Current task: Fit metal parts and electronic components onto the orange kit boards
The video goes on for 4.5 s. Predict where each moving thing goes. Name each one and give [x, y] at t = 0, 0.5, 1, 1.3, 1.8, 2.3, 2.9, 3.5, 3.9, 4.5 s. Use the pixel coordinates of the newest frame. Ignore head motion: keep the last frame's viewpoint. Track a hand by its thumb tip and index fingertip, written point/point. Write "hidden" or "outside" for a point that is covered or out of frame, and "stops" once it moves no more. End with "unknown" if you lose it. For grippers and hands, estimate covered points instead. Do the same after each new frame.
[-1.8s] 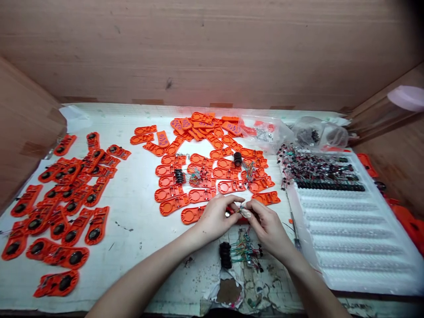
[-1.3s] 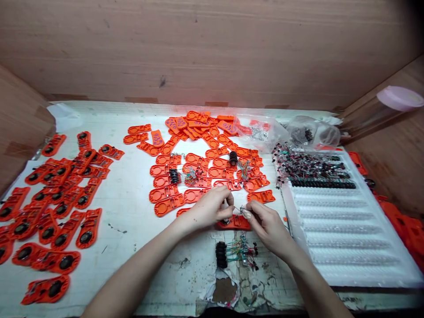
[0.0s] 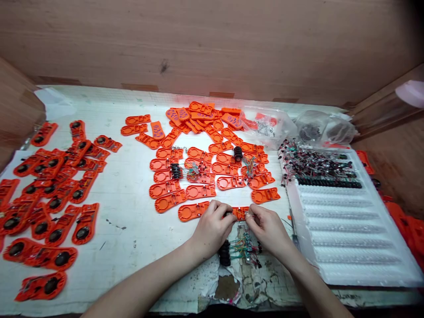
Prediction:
orange kit board: [235, 214] [235, 215] [235, 215] [236, 216] [237, 217] [238, 215] [108, 202] stops
orange kit board: [194, 211] [194, 211] [194, 211] [194, 211] [194, 211] [194, 211] [194, 211] [194, 211] [194, 211] [210, 225]
round black speaker with wired circuit: [228, 215] [228, 216] [230, 214] [230, 215] [229, 213] [230, 215] [98, 209] stops
round black speaker with wired circuit: hidden hidden hidden hidden hidden hidden hidden hidden [223, 248] [238, 225]
left hand: [235, 222]/[238, 220] [234, 223]/[238, 222] [234, 223]/[239, 223] [234, 223]/[238, 223] [233, 224]/[237, 218] [235, 225]/[240, 214] [168, 226]/[166, 208] [228, 258]/[228, 248] [224, 256]/[225, 246] [210, 234]/[215, 214]
right hand: [247, 215]/[253, 224] [248, 217]/[253, 224] [246, 217]/[254, 225] [248, 217]/[251, 225] [252, 225]/[258, 222] [241, 217]/[256, 217] [231, 245]/[227, 246] [236, 241]/[235, 243] [235, 250]/[234, 252] [248, 228]/[248, 232]

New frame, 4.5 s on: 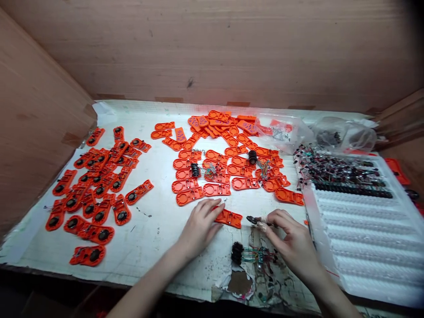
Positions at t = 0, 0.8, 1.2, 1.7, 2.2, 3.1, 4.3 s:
orange kit board: [227, 217] [237, 205] [239, 207] [242, 207] [245, 204] [247, 205] [241, 207]
round black speaker with wired circuit: [252, 220] [231, 210] [232, 208] [235, 208] [239, 208] hidden [235, 212]
left hand: [225, 227]/[231, 208] [234, 214]/[236, 208] [233, 211]/[233, 209] [234, 210]/[233, 211] [245, 211]/[246, 212] [247, 215]/[246, 215] [242, 221]/[245, 214]
right hand: [263, 223]/[263, 228] [246, 219]/[238, 213] [248, 219]/[245, 212] [259, 216]/[257, 214] [264, 208]/[263, 209] [255, 217]/[258, 225] [254, 208]/[256, 214]

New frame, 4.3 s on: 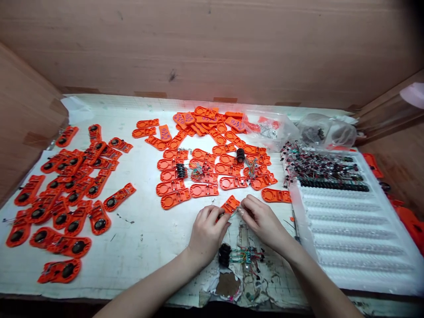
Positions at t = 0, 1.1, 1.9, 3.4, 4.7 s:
orange kit board: [227, 208] [227, 211] [227, 213] [108, 213] [108, 213]
orange kit board: [176, 199] [176, 199] [176, 199] [193, 209] [209, 217]
round black speaker with wired circuit: [221, 215] [222, 215] [221, 217] [104, 205] [104, 205]
left hand: [229, 223]/[232, 216] [227, 223]/[230, 219] [227, 222]/[230, 219] [190, 216]/[195, 209] [204, 225]/[204, 207]
right hand: [241, 209]/[243, 215] [238, 207]/[244, 212] [239, 210]/[240, 214] [236, 252]/[240, 253] [213, 223]/[210, 221]

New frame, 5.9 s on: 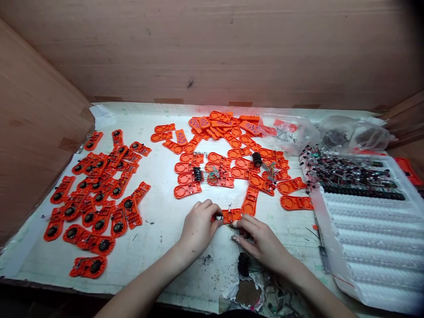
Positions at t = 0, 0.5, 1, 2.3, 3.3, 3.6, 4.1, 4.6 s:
round black speaker with wired circuit: [219, 216] [217, 216] [227, 219] [222, 218] stops
left hand: [220, 221]/[221, 217] [222, 223]/[221, 213] [235, 223]/[238, 216] [229, 224]/[232, 221] stops
right hand: [236, 237]/[233, 232] [242, 225]/[241, 227] [245, 225]/[242, 222] [245, 217]/[246, 223] [241, 217]/[246, 224] [240, 217]/[247, 223] [241, 215]/[242, 221] [243, 220]/[241, 220]

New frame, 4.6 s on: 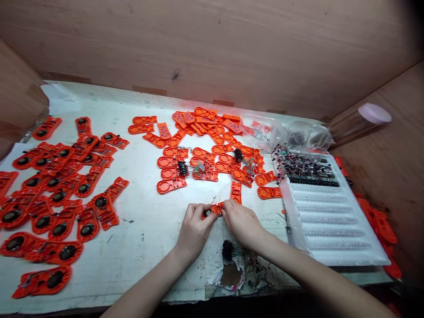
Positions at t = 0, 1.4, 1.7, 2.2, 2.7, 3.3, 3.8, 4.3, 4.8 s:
right hand: [226, 211]/[224, 212] [225, 209]/[231, 217] [225, 209]/[232, 217] [225, 211]/[232, 218] [225, 212]/[232, 219] [227, 214]/[232, 221] [227, 213]/[234, 220] [231, 215]/[237, 223] [228, 216]/[237, 225]

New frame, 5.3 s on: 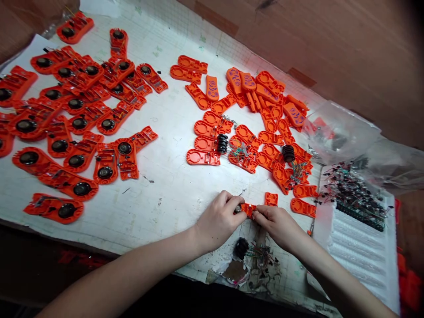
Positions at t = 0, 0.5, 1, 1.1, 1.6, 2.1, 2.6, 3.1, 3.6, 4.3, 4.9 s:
orange kit board: [245, 209] [247, 210] [248, 210] [251, 211] [256, 211] [252, 209] [239, 201] [162, 175] stops
orange kit board: [271, 201] [271, 201] [271, 201] [271, 201] [271, 201] [271, 201] [283, 208] [252, 202] [254, 203] [257, 207] [266, 204]
round black speaker with wired circuit: [238, 208] [238, 209] [240, 207] [242, 208] [246, 207] [241, 206] [229, 199] [151, 179] stops
round black speaker with wired circuit: hidden hidden hidden hidden hidden hidden hidden hidden [276, 227] [299, 220] [293, 237]
bunch of black wired speakers: [240, 248] [240, 248] [240, 248] [240, 248] [240, 248] [240, 248] [240, 248] [243, 248] [242, 250] [249, 251] [255, 252]
left hand: [243, 215]/[242, 216] [243, 215]/[244, 215] [244, 215]/[247, 216] [244, 215]/[248, 215] [244, 214]/[254, 209] [238, 215]/[256, 212] [222, 205]/[241, 201] [247, 218]/[264, 207] [247, 243]/[257, 220] [255, 220]/[262, 212] [243, 245]/[258, 243]
right hand: [252, 212]/[259, 225] [250, 214]/[265, 225] [248, 213]/[261, 218] [255, 216]/[268, 222] [262, 212]/[264, 216] [261, 212]/[268, 217] [317, 238]/[312, 233] [265, 233]/[260, 227] [284, 237]/[278, 241] [311, 236]/[300, 226] [310, 241]/[301, 234]

